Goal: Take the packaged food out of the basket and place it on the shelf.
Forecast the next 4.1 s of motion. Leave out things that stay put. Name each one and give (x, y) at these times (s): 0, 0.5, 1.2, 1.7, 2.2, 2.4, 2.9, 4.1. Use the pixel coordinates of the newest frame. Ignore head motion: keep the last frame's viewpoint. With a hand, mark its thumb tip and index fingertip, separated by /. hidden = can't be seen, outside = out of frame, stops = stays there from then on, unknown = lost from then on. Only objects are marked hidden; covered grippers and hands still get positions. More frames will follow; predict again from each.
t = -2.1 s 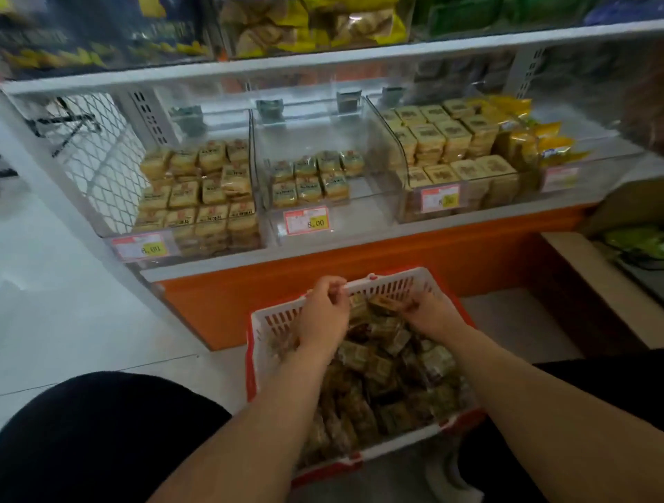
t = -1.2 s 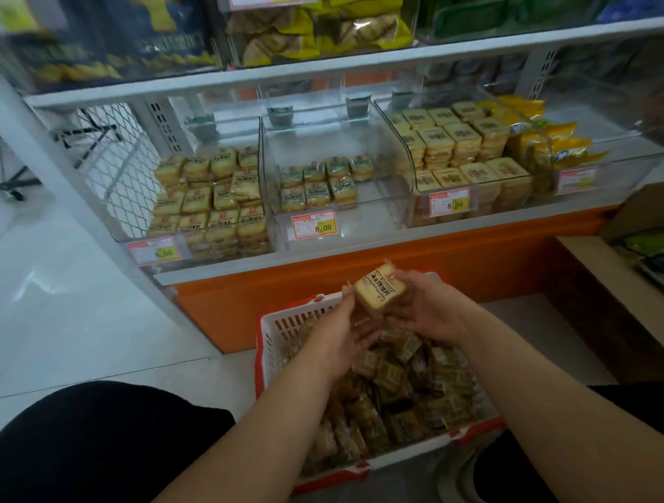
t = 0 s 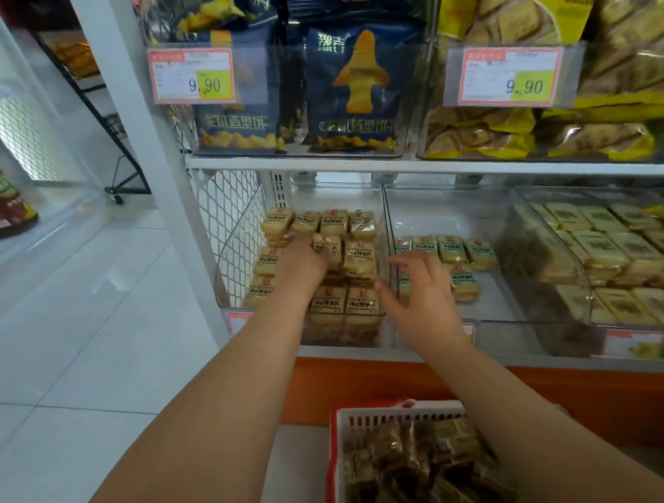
wrapped toasted bun slice packet: hidden hidden hidden hidden outside outside outside (394, 296)
left hand: (330, 245)/(315, 230) (345, 278)/(336, 248) (347, 279)/(333, 248) (404, 363)/(417, 341) outside outside outside (392, 317)/(380, 304)
right hand: (379, 283)/(387, 258) (348, 274)/(348, 244) (340, 276)/(346, 241) (474, 443)/(468, 433) outside outside/(462, 495) (473, 465)/(483, 485) (370, 341)/(401, 267)

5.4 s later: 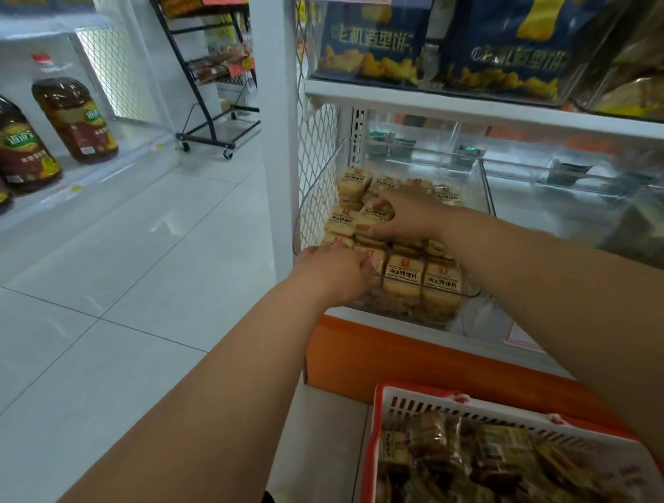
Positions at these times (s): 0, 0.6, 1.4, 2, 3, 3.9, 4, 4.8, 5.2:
wrapped toasted bun slice packet: hidden hidden hidden outside (509, 441) (425, 293) (413, 236) (338, 210) (342, 212)
left hand: (372, 253)/(363, 264) (376, 251)/(368, 270) (479, 484)/(480, 466) (505, 467)/(498, 418) (498, 422)/(482, 389) (404, 267)/(400, 260) (354, 240)/(353, 230) (336, 291)/(334, 263) (338, 290)/(335, 262)
right hand: (364, 231)/(368, 198) (391, 238)/(391, 204) outside outside (497, 491)/(525, 427) (407, 330)/(436, 290) (399, 275)/(425, 235) (331, 227)/(335, 198) (343, 237)/(352, 192)

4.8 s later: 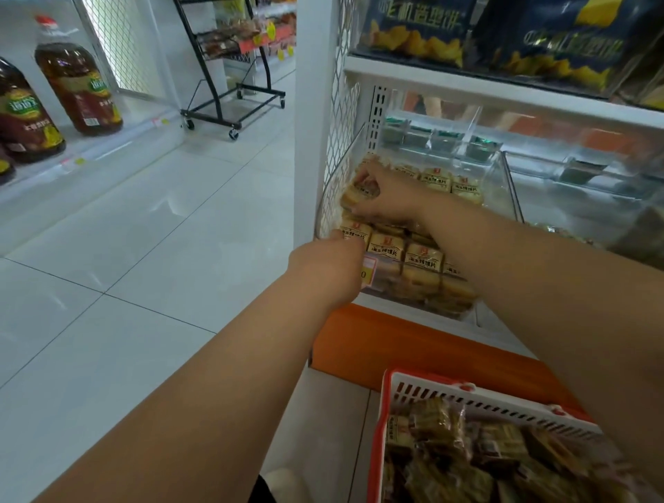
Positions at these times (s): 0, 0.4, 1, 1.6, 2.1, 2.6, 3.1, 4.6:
wrapped toasted bun slice packet: hidden hidden hidden outside outside (541, 405) (471, 233) (463, 262)
left hand: (354, 276)/(352, 248) (356, 274)/(354, 246) (471, 365)/(471, 354) outside outside (553, 441)/(569, 368) (418, 199)/(427, 205) (462, 249)/(440, 251)
right hand: (350, 211)/(355, 182) (362, 222)/(372, 177) (502, 420)/(498, 422) outside outside (563, 396)/(513, 393) (454, 243)/(473, 196) (468, 237)/(460, 229)

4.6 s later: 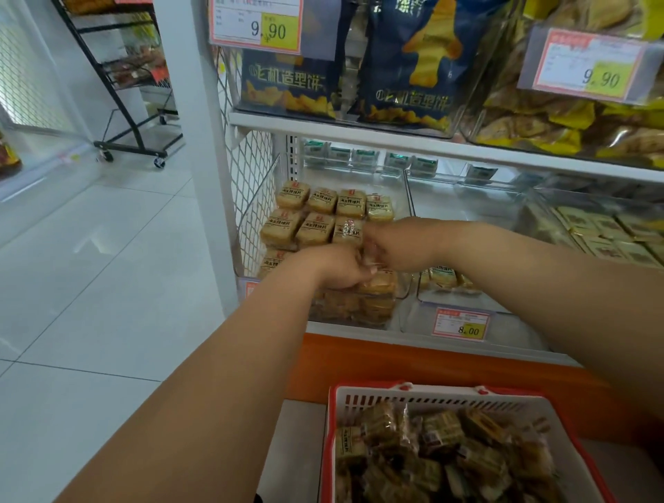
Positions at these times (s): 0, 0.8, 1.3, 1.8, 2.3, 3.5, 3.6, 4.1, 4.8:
left hand: (373, 268)/(358, 270) (375, 270)/(364, 247) (380, 264)/(367, 247) (379, 268)/(361, 251) (382, 270)/(365, 257) (380, 268)/(369, 250) (345, 238)/(343, 224) (291, 242)/(297, 217) (315, 242)/(314, 213)
right hand: (377, 255)/(371, 248) (383, 253)/(392, 254) (384, 247)/(388, 249) (392, 239)/(394, 245) (388, 244)/(395, 250) (376, 237)/(381, 233) (367, 219)/(371, 219) (303, 244)/(305, 221) (334, 254)/(335, 216)

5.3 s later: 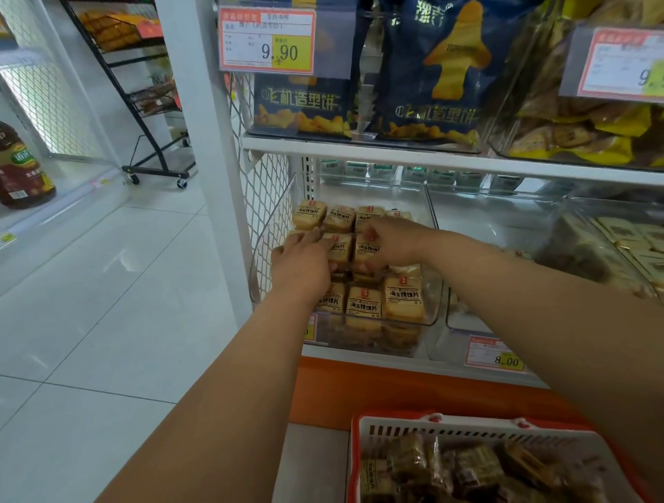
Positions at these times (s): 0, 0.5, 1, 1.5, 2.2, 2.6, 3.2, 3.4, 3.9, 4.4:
left hand: (331, 259)/(331, 231) (348, 264)/(328, 239) (350, 258)/(325, 235) (346, 261)/(329, 232) (366, 258)/(370, 234) (365, 259)/(367, 234) (360, 256)/(363, 232) (359, 255)/(362, 231) (374, 264)/(374, 229) (350, 271)/(338, 243)
right hand: (362, 268)/(363, 237) (366, 265)/(367, 233) (361, 270)/(363, 237) (362, 270)/(362, 240) (390, 267)/(387, 245) (384, 267)/(387, 249) (374, 261)/(385, 251) (370, 260)/(383, 254) (428, 235)/(400, 220) (529, 392)/(509, 383)

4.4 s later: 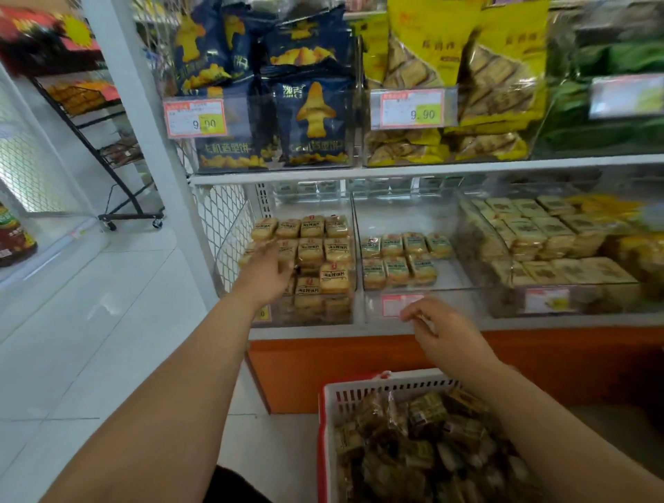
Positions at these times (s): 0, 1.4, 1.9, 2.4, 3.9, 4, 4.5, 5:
wrapped toasted bun slice packet: hidden (481, 472) (390, 375) (340, 349) (298, 267) (298, 271) (306, 274) (307, 278)
left hand: (290, 262)/(281, 244) (447, 462)/(436, 458) (382, 372)/(391, 332) (339, 335)/(352, 313) (298, 263)/(286, 257) (299, 268)/(288, 268) (308, 279)/(297, 278) (304, 277)/(300, 266)
right hand: (412, 319)/(398, 316) (476, 451)/(486, 462) (440, 394)/(418, 366) (332, 379)/(343, 320) (299, 291)/(297, 261) (303, 290)/(297, 263) (321, 289)/(307, 266) (333, 286)/(323, 270)

